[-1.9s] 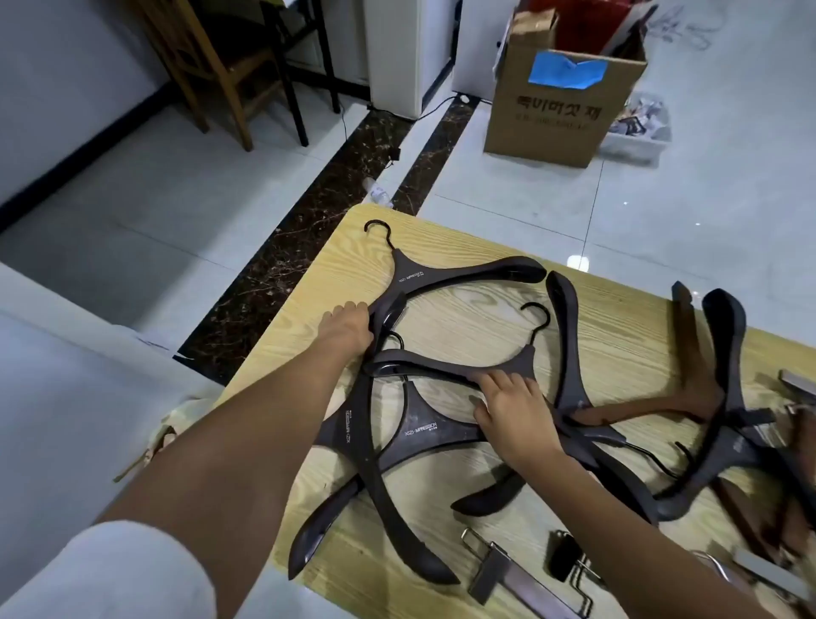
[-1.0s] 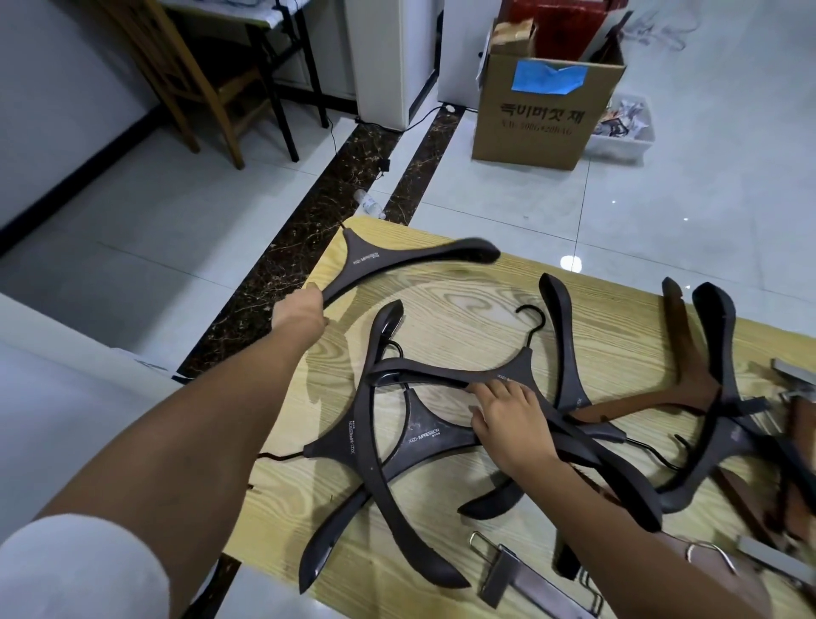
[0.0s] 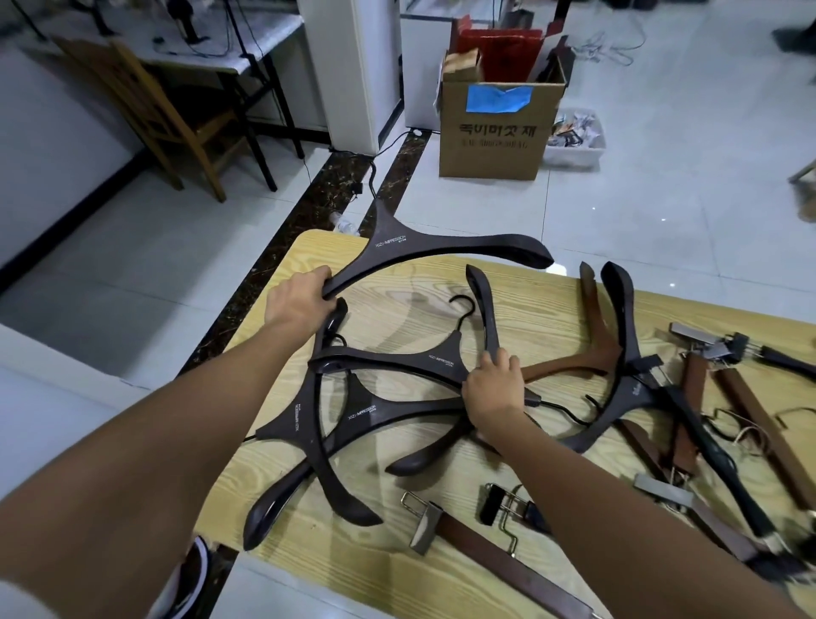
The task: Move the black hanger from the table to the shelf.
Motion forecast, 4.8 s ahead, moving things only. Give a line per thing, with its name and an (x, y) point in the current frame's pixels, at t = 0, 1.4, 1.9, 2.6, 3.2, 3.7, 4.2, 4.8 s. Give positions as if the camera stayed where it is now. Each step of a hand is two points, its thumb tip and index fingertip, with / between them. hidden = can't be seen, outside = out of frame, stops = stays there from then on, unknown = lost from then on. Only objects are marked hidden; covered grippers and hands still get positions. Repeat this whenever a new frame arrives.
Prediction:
black suit hanger: (393, 240) (374, 173) (300, 190) outside hidden hidden hidden hidden
black suit hanger: (445, 361) (395, 343) (361, 381) outside hidden hidden hidden hidden
left hand: (331, 294)/(324, 287) (312, 250)/(300, 237) (235, 302)/(221, 297) outside unknown
right hand: (468, 381)/(476, 374) (418, 358)/(445, 347) (400, 404)/(437, 365) outside/(289, 578) unknown

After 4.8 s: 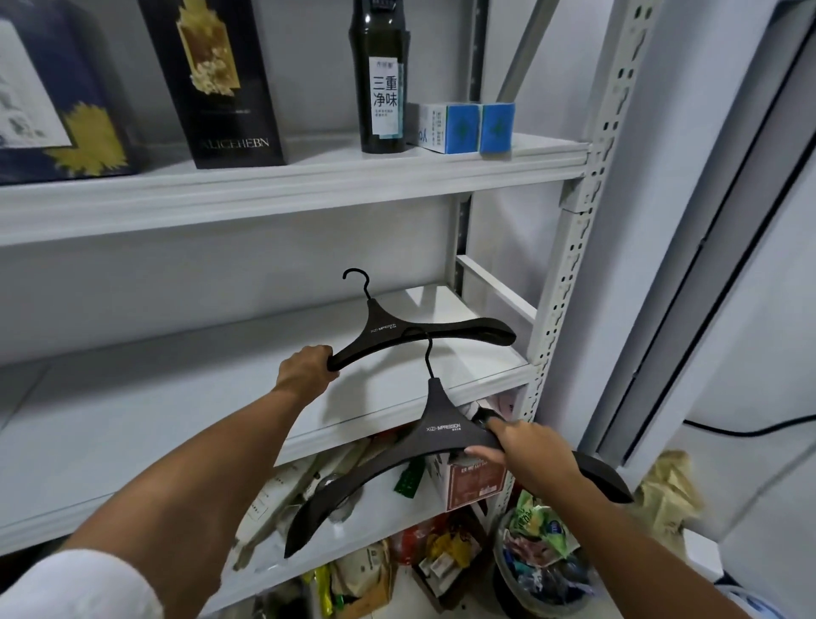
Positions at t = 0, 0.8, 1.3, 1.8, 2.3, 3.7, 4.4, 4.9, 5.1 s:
black suit hanger: (383, 328) (392, 317) (394, 316) (393, 316) (393, 316) (393, 316) hidden hidden hidden
black suit hanger: (441, 426) (432, 331) (420, 335) (404, 328) (402, 336) (442, 325) hidden hidden hidden
left hand: (334, 367)/(326, 365) (355, 334)/(349, 335) (367, 331)/(355, 333) (389, 317)/(375, 321) (392, 336)/(375, 320) (479, 292)/(481, 276) outside unknown
right hand: (484, 456)/(490, 424) (460, 331)/(470, 335) (437, 333)/(456, 328) (423, 326)/(436, 320) (420, 333)/(429, 325) (506, 296)/(512, 265) outside unknown

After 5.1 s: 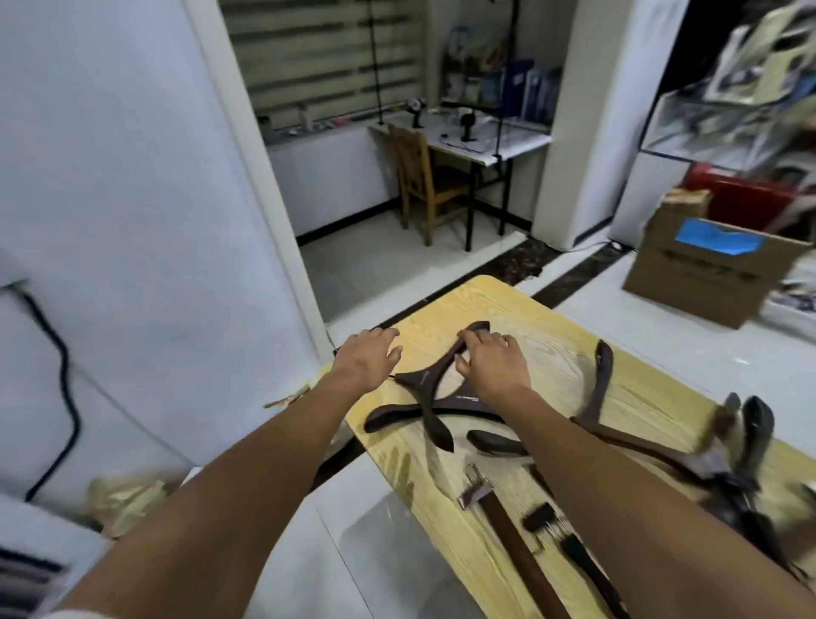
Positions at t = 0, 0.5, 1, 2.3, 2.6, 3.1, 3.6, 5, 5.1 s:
black suit hanger: (423, 382) (423, 382) (416, 362) (409, 318) (396, 294) (372, 306) (277, 335) hidden hidden
black suit hanger: (467, 402) (467, 402) (461, 391) (471, 378) (471, 374) (468, 357) (353, 377) hidden hidden
left hand: (400, 342)/(396, 328) (431, 378)/(420, 369) (441, 402)/(423, 378) (417, 346)/(398, 343) (401, 317)/(384, 321) (365, 327)/(350, 322) (267, 357)/(248, 345) unknown
right hand: (457, 350)/(461, 329) (480, 378)/(488, 363) (487, 395)/(497, 388) (487, 391)/(513, 390) (489, 387)/(516, 382) (494, 372)/(518, 357) (380, 380)/(420, 375) unknown

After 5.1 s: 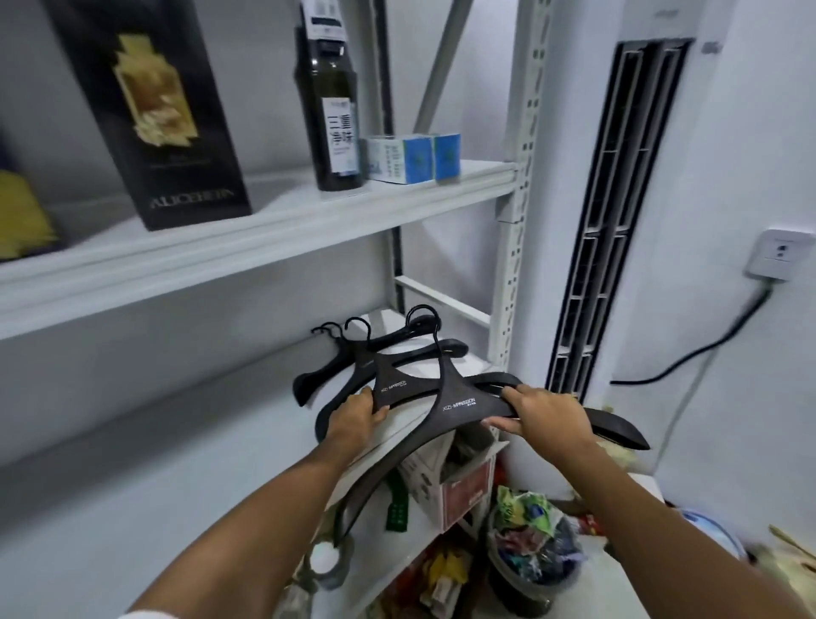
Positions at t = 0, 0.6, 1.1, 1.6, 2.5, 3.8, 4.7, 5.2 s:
black suit hanger: (458, 402) (448, 376) (441, 372) (390, 374) (197, 434) (163, 435) (178, 441) (178, 441)
left hand: (386, 404)/(367, 402) (398, 394)/(381, 396) (385, 393)/(368, 385) (334, 372)/(322, 360) (135, 424)/(107, 397) (119, 437)/(104, 412) (291, 368)/(282, 337) (510, 375)/(501, 340)
right hand: (486, 421)/(503, 391) (471, 378)/(476, 358) (461, 373)/(470, 356) (412, 375)/(434, 368) (221, 431)/(249, 410) (195, 439)/(212, 414) (330, 378)/(323, 353) (558, 392)/(557, 358)

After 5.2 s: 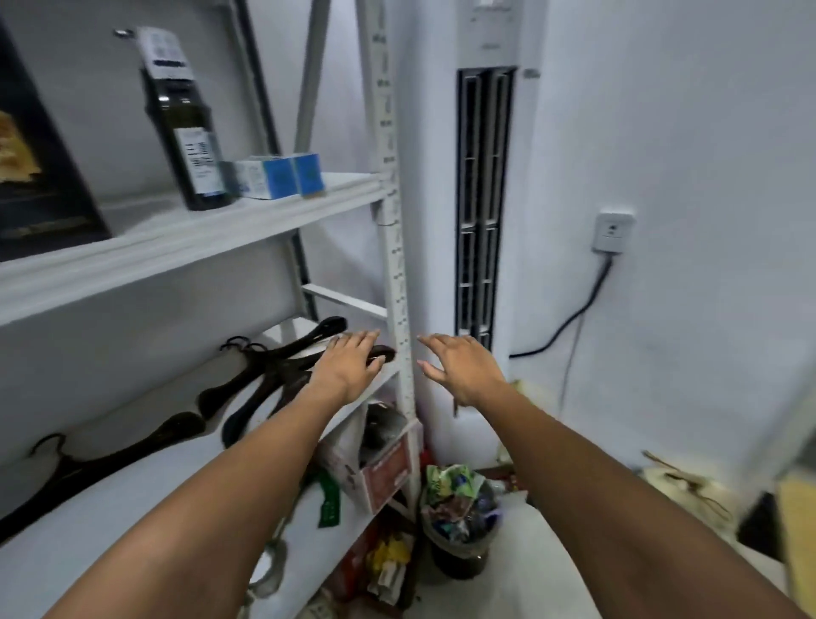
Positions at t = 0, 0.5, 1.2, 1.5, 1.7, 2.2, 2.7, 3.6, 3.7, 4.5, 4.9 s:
left hand: (382, 353)/(375, 326) (636, 376)/(631, 344) outside outside outside outside outside outside outside outside outside
right hand: (417, 359)/(419, 334) (676, 400)/(681, 367) outside outside outside unknown

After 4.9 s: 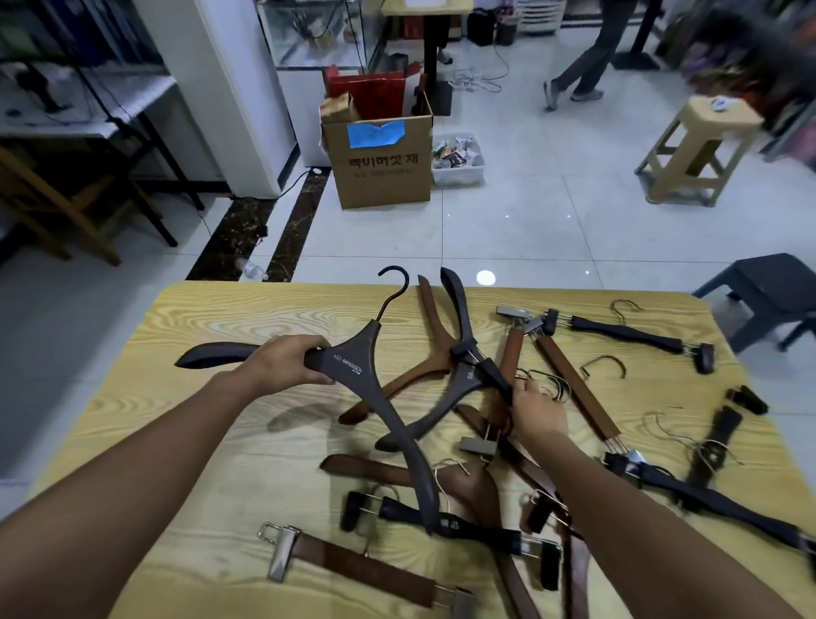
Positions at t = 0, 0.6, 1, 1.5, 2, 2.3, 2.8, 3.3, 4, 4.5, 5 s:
black suit hanger: (353, 362) (400, 366) (399, 370) (379, 365) (388, 351) (404, 349) (407, 356) (363, 344) (317, 355) (337, 355) (336, 345)
black suit hanger: (467, 373) (467, 373) (467, 373) (467, 373) (467, 373) (467, 373) (467, 373) (467, 373) (471, 368) (474, 370) (431, 344)
brown wooden hanger: (442, 356) (442, 356) (442, 356) (442, 356) (442, 356) (442, 356) (442, 356) (359, 335) (313, 337) stops
black clip hanger: (513, 398) (579, 396) (585, 414) stops
brown wooden clip hanger: (506, 376) (506, 376) (506, 376) (504, 365) (525, 342) (552, 354) (558, 370) (558, 377) stops
left hand: (334, 382)/(332, 356) (381, 381)/(372, 356) (381, 387)/(371, 362) (364, 384)/(356, 360) (372, 370)/(367, 346) (389, 368)/(383, 344) (393, 374)/(387, 351) (348, 363)/(343, 339) (305, 376)/(302, 353) (322, 376)/(321, 348) (323, 366)/(320, 339)
right hand: (525, 414)/(521, 387) (585, 408)/(581, 384) (581, 414)/(592, 393) (479, 385)/(482, 358) (527, 373)/(521, 343) (554, 383)/(546, 362) (516, 379)/(531, 368) (448, 359)/(437, 349) (429, 388)/(457, 379) (439, 409)/(465, 370) (448, 391)/(453, 378)

